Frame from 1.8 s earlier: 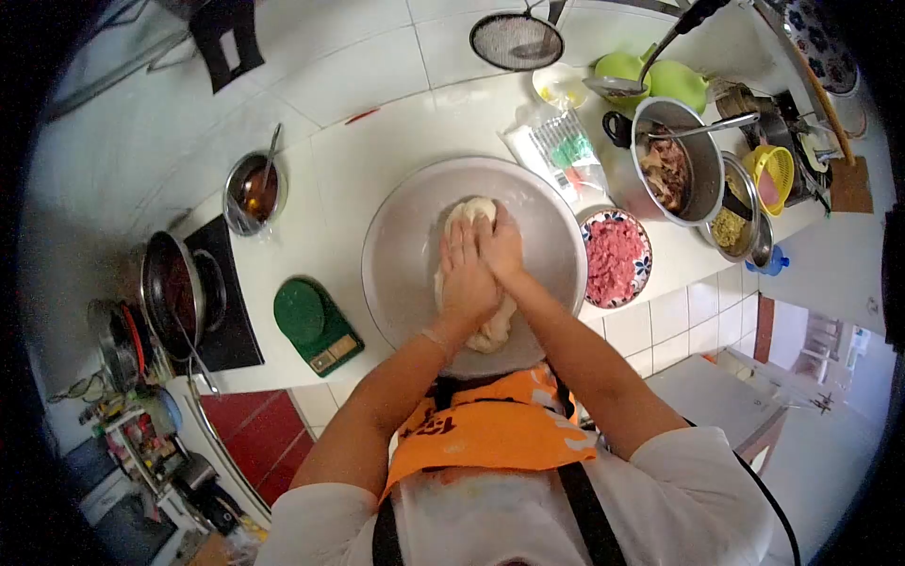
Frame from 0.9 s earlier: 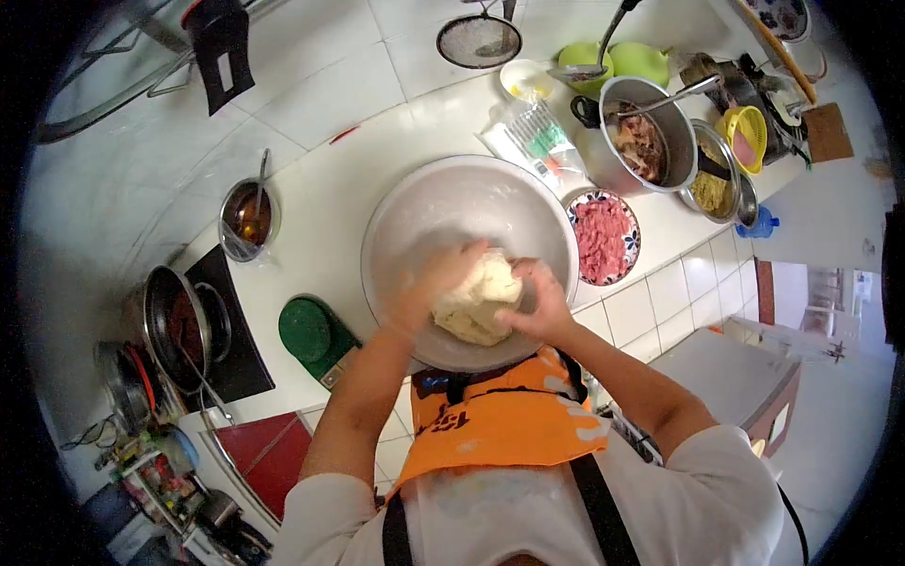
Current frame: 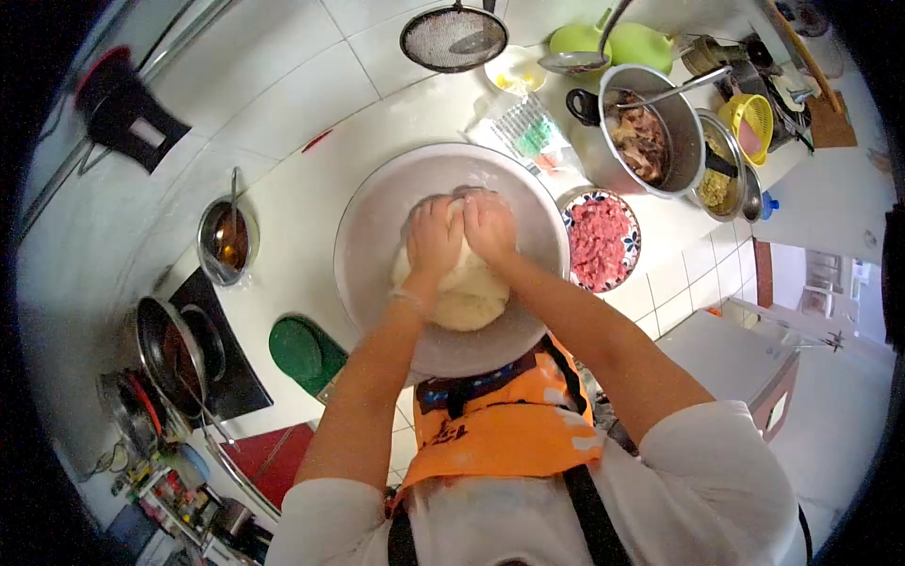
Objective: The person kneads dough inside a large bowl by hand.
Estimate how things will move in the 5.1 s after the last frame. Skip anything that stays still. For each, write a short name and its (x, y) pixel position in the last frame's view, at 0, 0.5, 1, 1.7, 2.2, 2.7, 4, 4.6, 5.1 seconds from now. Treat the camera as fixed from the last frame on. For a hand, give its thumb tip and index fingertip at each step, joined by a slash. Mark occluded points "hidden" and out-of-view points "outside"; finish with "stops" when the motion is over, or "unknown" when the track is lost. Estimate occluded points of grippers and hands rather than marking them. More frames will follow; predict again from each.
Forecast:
pale lump of dough: (452, 276) (453, 346) (439, 312) (440, 362) (439, 324) (444, 362) (442, 373) stops
large white mixing bowl: (452, 260) (445, 293) (445, 287) (442, 295) (442, 293) (438, 303) stops
left hand: (461, 217)/(447, 201) (468, 319)/(458, 308) (466, 280)/(450, 258) (457, 333)/(448, 327) (442, 286)/(433, 270) (435, 294)/(429, 296) (459, 380)/(452, 351) stops
right hand: (469, 206)/(467, 198) (460, 319)/(456, 299) (455, 278)/(448, 255) (455, 339)/(461, 319) (449, 285)/(449, 274) (458, 347)/(449, 332) (462, 313)/(438, 326) (457, 317)/(434, 326) (449, 307)/(423, 318)

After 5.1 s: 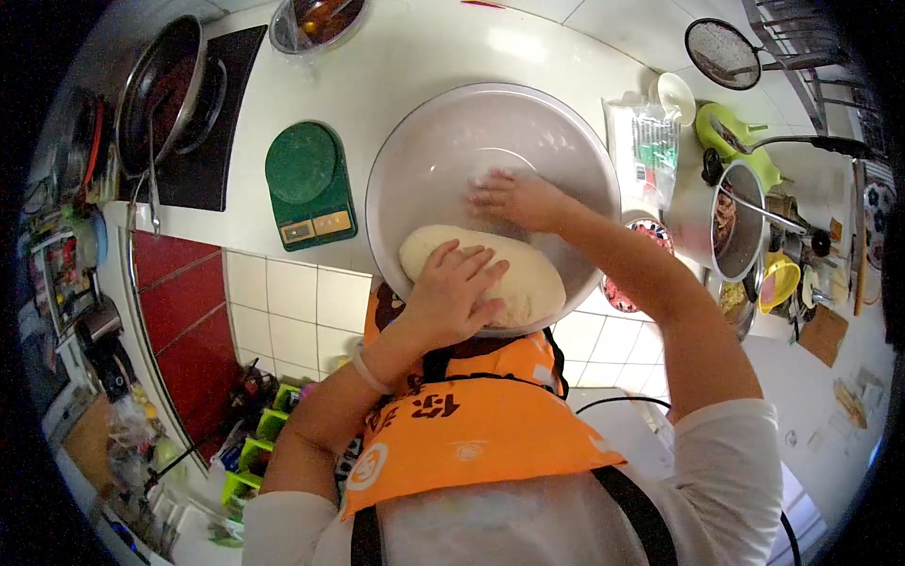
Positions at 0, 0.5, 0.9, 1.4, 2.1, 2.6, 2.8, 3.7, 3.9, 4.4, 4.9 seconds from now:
pale lump of dough: (482, 276) (481, 273) (492, 261) (493, 255) (496, 256) (497, 235) (497, 235) (523, 170) (522, 178) (540, 191) (527, 195)
large white mixing bowl: (492, 209) (493, 210) (489, 211) (495, 210) (505, 212) (507, 197) stops
left hand: (498, 305)/(505, 263) (498, 300)/(503, 259) (510, 270)/(506, 228) (483, 236)/(479, 197) (489, 226)/(479, 178) (444, 158)/(422, 108) (440, 156)/(419, 107) (476, 154)/(470, 161) (492, 142)/(490, 154) (565, 184)/(559, 138) (524, 153)/(516, 121)
right hand: (502, 225)/(470, 218) (520, 221)/(491, 203) (476, 174)/(439, 162) (525, 165)/(501, 143) (591, 220)/(584, 189) (566, 170)/(553, 132) (471, 148)/(479, 109) (534, 139)/(542, 124) (513, 148)/(529, 138) (555, 145)/(571, 135) (541, 140)/(561, 131)

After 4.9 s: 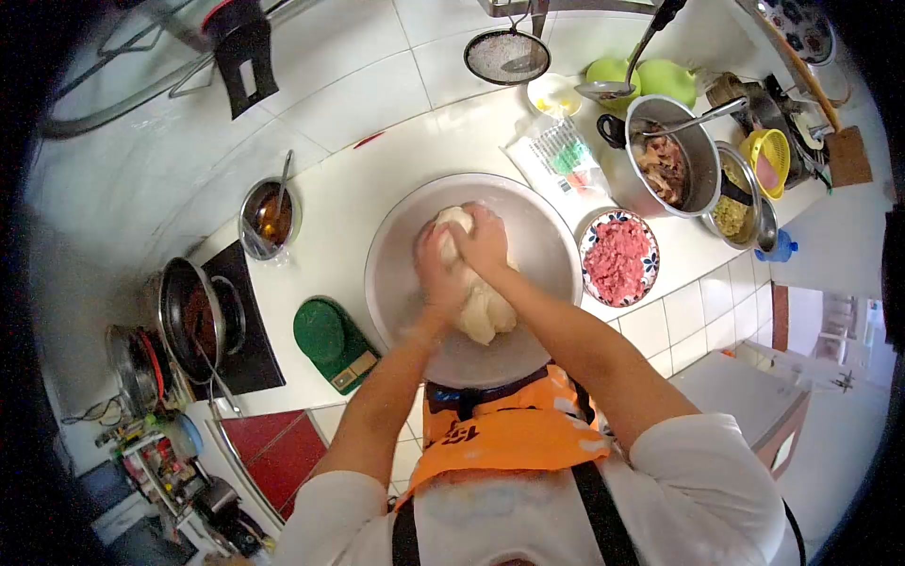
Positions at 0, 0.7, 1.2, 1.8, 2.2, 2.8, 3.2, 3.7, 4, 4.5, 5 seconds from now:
pale lump of dough: (471, 276) (467, 294) (464, 289) (477, 322) (469, 284) (467, 334) (472, 310) (456, 293) (455, 285) (461, 274) (471, 269)
large white mixing bowl: (474, 280) (473, 282) (476, 283) (472, 281) (474, 282) (471, 277) (473, 279) (472, 272) (470, 271) (470, 262) (470, 262)
left hand: (454, 244)/(435, 223) (483, 300)/(466, 277) (455, 237)/(444, 222) (494, 318)/(481, 297) (469, 238)/(462, 231) (481, 309)/(473, 310) (471, 288)/(468, 270) (429, 220)/(447, 225) (401, 297)/(418, 290) (443, 242)/(450, 241) (523, 276)/(492, 235)
right hand: (455, 229)/(468, 210) (463, 292)/(461, 270) (444, 219)/(456, 220) (486, 311)/(482, 289) (469, 232)/(467, 229) (481, 290)/(489, 276) (476, 288)/(475, 269) (459, 277)/(450, 252) (476, 312)/(435, 298) (461, 286)/(478, 236) (476, 233)/(494, 205)

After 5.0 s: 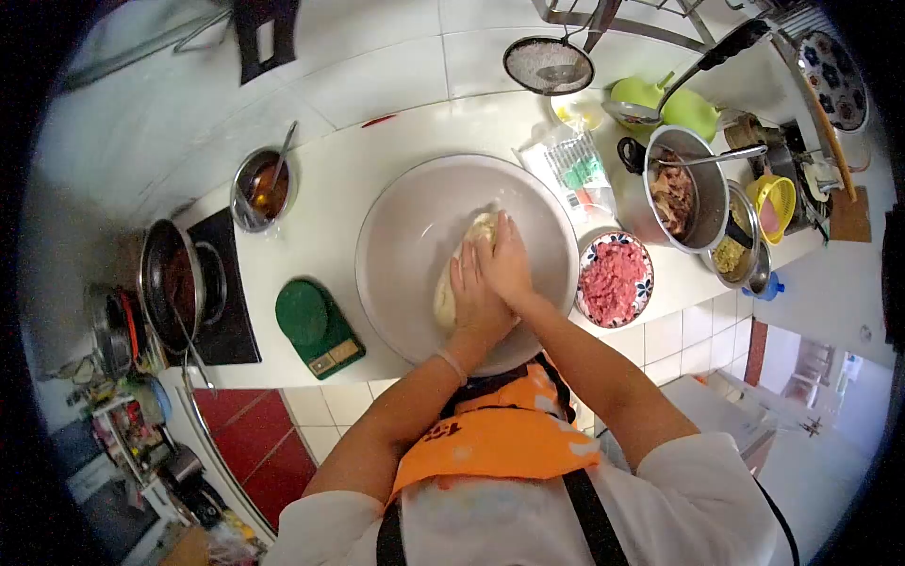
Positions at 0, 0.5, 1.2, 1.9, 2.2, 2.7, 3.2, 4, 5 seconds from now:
pale lump of dough: (470, 273) (473, 270) (465, 331) (463, 302) (459, 339) (457, 354) (460, 325) (451, 334) (453, 306)
large white mixing bowl: (467, 265) (467, 265) (459, 288) (461, 287) (457, 292) stops
left hand: (521, 288)/(496, 242) (511, 245)/(480, 209) (481, 337)/(469, 314) (464, 247)/(456, 231) (472, 324)/(466, 316) (466, 355)/(465, 327) (475, 330)/(465, 303) (467, 306)/(456, 303) (422, 242)/(421, 228)
right hand: (479, 237)/(500, 211) (477, 210)/(482, 199) (457, 323)/(461, 299) (468, 233)/(472, 242) (489, 325)/(477, 310) (471, 269)/(449, 247) (465, 324)/(457, 301) (466, 299)/(470, 295) (453, 287)/(448, 253)

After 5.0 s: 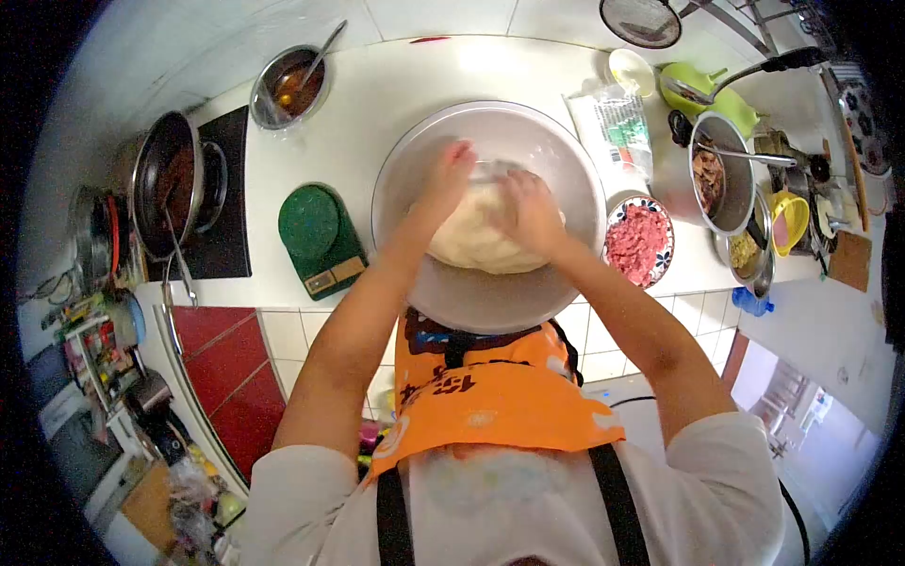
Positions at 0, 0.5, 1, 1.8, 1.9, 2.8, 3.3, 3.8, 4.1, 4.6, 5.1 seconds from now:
pale lump of dough: (488, 229) (480, 218) (490, 236) (486, 228) (484, 239) (489, 218) (480, 264) (488, 239) (488, 221) (471, 266) (484, 253)
left hand: (472, 154)/(469, 142) (442, 209)/(462, 210) (522, 210)/(502, 169) (475, 179)/(460, 153) (483, 156)/(475, 126) (500, 179)/(497, 160) (493, 179)/(483, 190) (502, 238)/(496, 212) (497, 179)/(492, 170) (508, 202)/(484, 195) (500, 247)/(494, 223)
right hand: (490, 211)/(492, 173) (501, 239)/(474, 188) (517, 238)/(524, 207) (494, 173)/(501, 160) (489, 220)/(492, 197) (504, 175)/(502, 157) (503, 252)/(503, 243) (500, 238)/(495, 210) (499, 177)/(497, 161) (502, 251)/(501, 240) (492, 243)/(490, 216)

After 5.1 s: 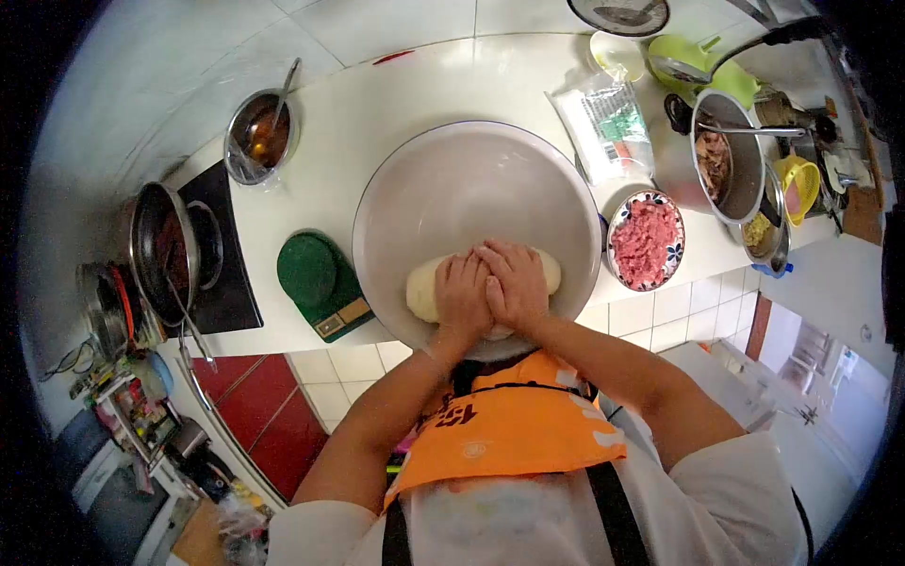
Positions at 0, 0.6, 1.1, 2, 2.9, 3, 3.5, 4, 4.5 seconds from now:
pale lump of dough: (482, 289) (483, 257) (475, 257) (484, 249) (486, 302) (483, 311) (483, 252) (482, 293) (481, 283)
left hand: (498, 279)/(489, 254) (446, 171)/(462, 179) (413, 265)/(447, 249) (520, 235)/(482, 182) (484, 280)/(483, 254) (485, 297)/(479, 270) (490, 218)/(484, 196) (490, 200)/(489, 219) (505, 280)/(498, 255)
right hand: (488, 278)/(483, 249) (479, 193)/(480, 181) (461, 223)/(471, 195) (468, 181)/(481, 164) (502, 293)/(513, 256) (489, 284)/(496, 255) (498, 218)/(494, 193) (498, 259)/(499, 252) (490, 287)/(493, 256)

